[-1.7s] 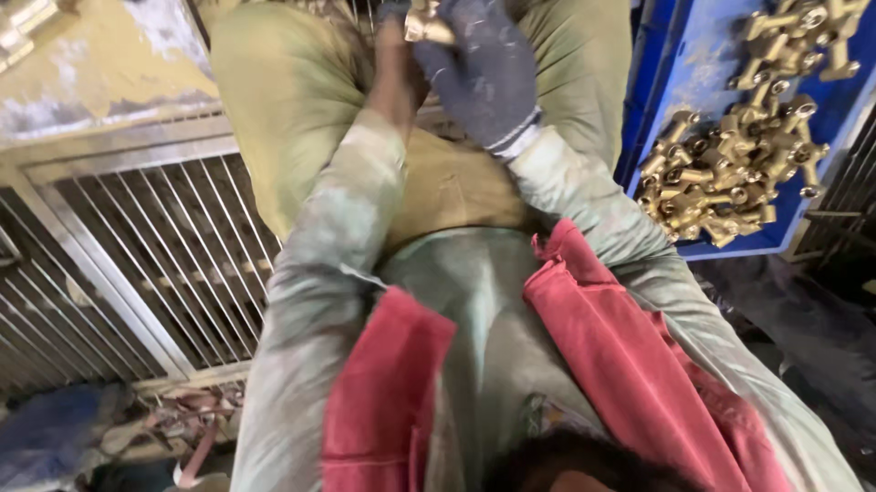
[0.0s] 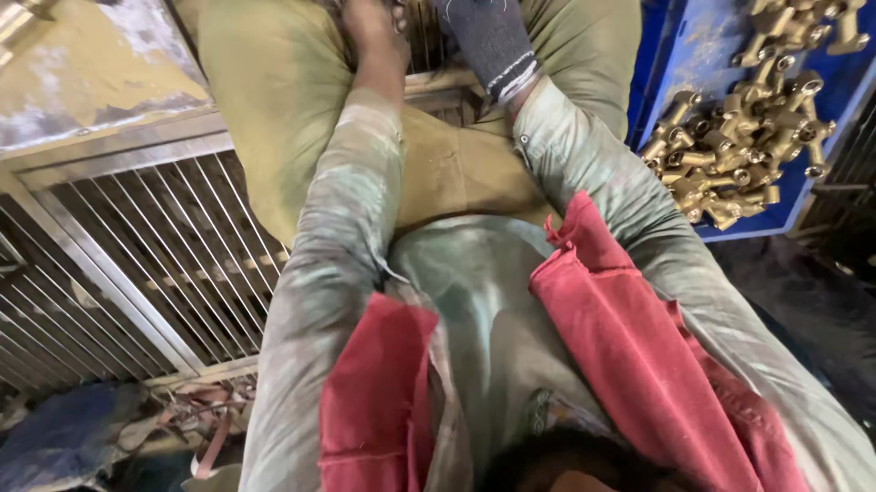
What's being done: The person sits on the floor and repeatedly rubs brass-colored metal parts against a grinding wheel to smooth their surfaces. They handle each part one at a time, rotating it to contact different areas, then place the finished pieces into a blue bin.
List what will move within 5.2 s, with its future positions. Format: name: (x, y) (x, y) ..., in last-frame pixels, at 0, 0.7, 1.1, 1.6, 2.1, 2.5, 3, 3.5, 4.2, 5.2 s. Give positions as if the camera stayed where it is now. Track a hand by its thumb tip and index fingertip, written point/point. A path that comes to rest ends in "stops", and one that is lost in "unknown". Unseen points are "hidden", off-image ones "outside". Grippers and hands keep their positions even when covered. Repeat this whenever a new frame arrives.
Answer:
brass faucet body: hidden (467, 62) (419, 34) (401, 19) (404, 9) (409, 11) outside (419, 8) (406, 5) outside
left hand: outside (364, 75)/(364, 39) (374, 48)/(386, 6) (370, 35)/(373, 4) (370, 16)/(377, 2) (372, 37)/(371, 11) (377, 22)/outside (373, 31)/outside (371, 29)/outside (341, 42)/outside
right hand: (451, 2)/outside (450, 117)/(442, 39) (424, 66)/outside (412, 35)/(409, 13) (435, 35)/outside (415, 41)/(410, 9) (425, 14)/outside (445, 28)/outside outside/(425, 30) (445, 11)/outside

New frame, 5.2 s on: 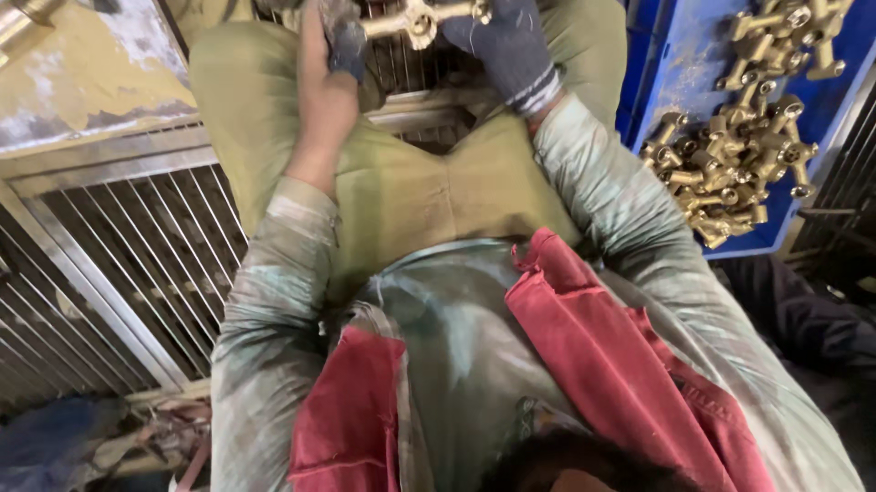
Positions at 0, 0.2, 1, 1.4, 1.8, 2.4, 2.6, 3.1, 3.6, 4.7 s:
brass faucet body: (418, 21) (419, 20) (431, 26) (421, 24) (476, 65) (437, 26) (425, 26) (424, 21) (430, 13) (425, 122)
left hand: (351, 60)/outside (350, 47)/outside (356, 60)/outside (356, 33)/(361, 10) (371, 78)/(384, 68) (372, 59)/outside (358, 50)/outside (357, 23)/(367, 17) (349, 63)/outside (346, 92)/(366, 94)

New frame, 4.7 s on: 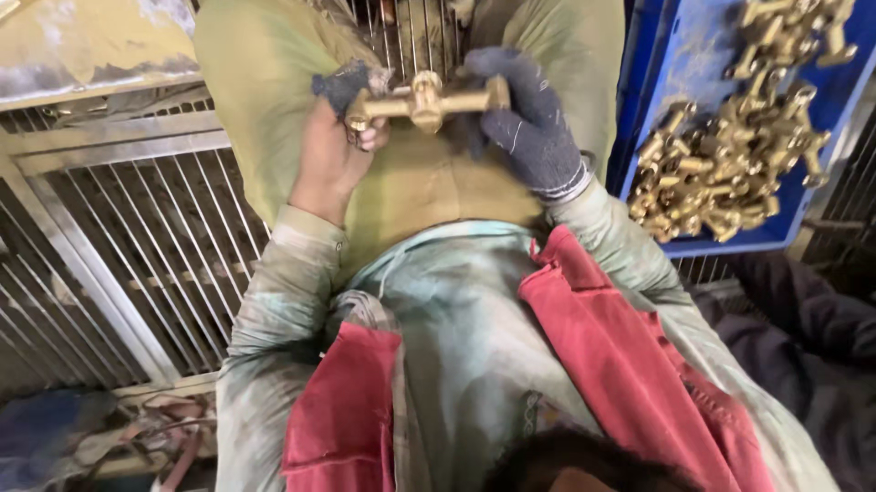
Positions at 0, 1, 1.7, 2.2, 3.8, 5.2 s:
brass faucet body: (427, 102) (437, 31) (425, 19) outside (417, 15) (417, 13)
left hand: (348, 74)/(368, 76) (377, 12)/(381, 5) (367, 24)/(369, 12) (368, 6)/outside (387, 65)/(373, 12) (345, 36)/outside
right hand: (487, 118)/(475, 67) (483, 78)/(498, 15) (491, 5)/outside outside unknown

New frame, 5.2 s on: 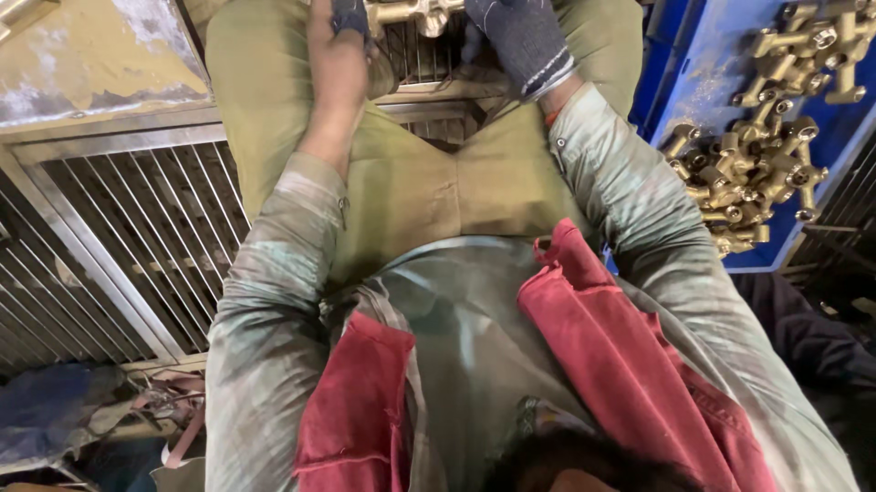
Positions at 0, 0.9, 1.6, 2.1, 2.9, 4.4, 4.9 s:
brass faucet body: (430, 11) (471, 38) (445, 29) outside outside (427, 30) (428, 20)
left hand: (353, 33)/outside (396, 23)/outside (389, 22)/(389, 11) (379, 13)/outside outside/(357, 0) (419, 86)/(384, 42) (388, 45)/(373, 13)
right hand: (468, 16)/(470, 23) (544, 68)/(525, 26) (491, 48)/(500, 20) outside (484, 13)/(485, 23) unknown

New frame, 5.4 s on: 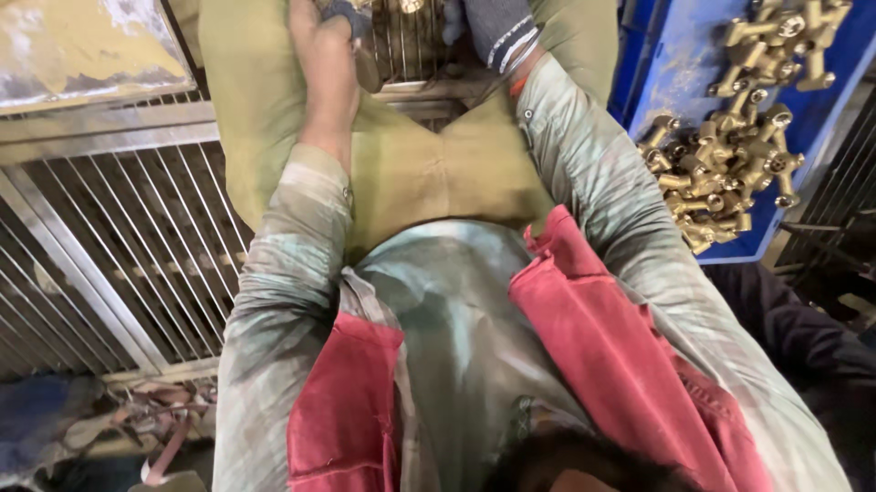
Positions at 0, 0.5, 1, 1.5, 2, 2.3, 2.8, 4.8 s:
brass faucet body: (409, 5) (425, 24) (398, 15) (433, 41) (430, 96) (409, 45) (403, 50) hidden
left hand: (346, 18)/outside (327, 50)/outside (330, 27)/(331, 6) (347, 67)/(336, 6) (366, 100)/(385, 62) (367, 69)/(376, 25) (364, 59)/(368, 30) (268, 67)/(264, 58)
right hand: outside (472, 26)/(464, 11) (430, 19)/(435, 32) (490, 50)/(495, 46) (454, 113)/(443, 68) (435, 67)/(433, 27) (419, 39)/(425, 60) (713, 72)/(727, 53)

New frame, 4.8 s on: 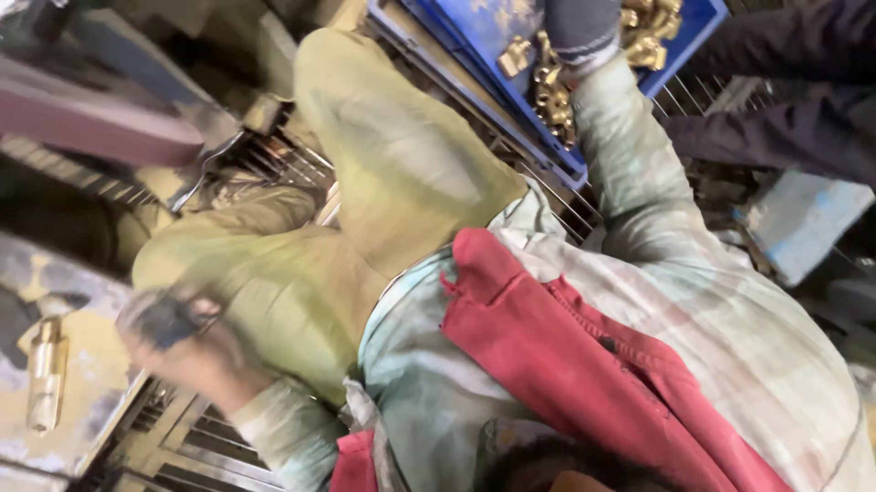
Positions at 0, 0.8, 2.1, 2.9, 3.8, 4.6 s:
brass faucet body: hidden (263, 235) (253, 198) (222, 457) (236, 207) (226, 208)
left hand: (153, 299)/(147, 296) (252, 265)/(233, 238) (232, 222)/(220, 201) (248, 484)/(257, 458) (191, 230)/(202, 223) (222, 243)/(186, 232)
right hand: (468, 2)/outside (279, 247)/(249, 223) (265, 183)/(262, 178) (260, 426)/(234, 426) (288, 196)/(266, 188) (214, 203)/(212, 188)

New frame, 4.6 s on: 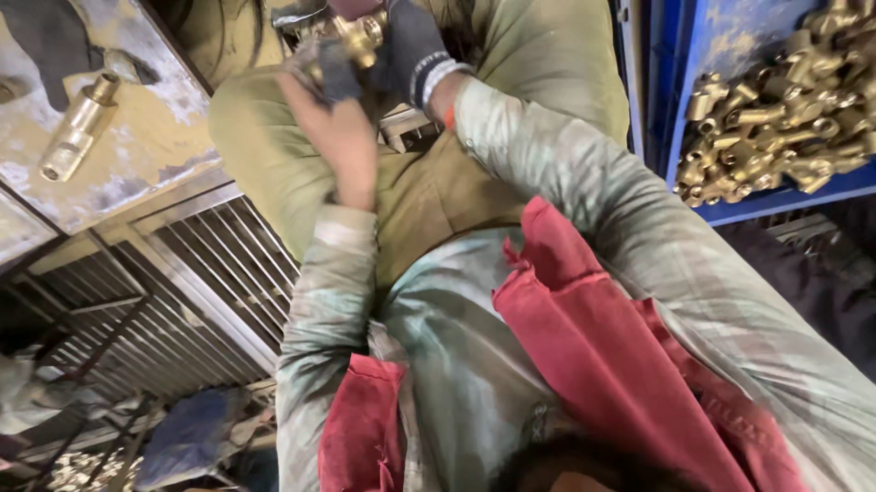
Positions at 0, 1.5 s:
left hand: (335, 78)/(306, 43) (297, 67)/(321, 66)
right hand: (343, 26)/(344, 8) (405, 16)/(413, 17)

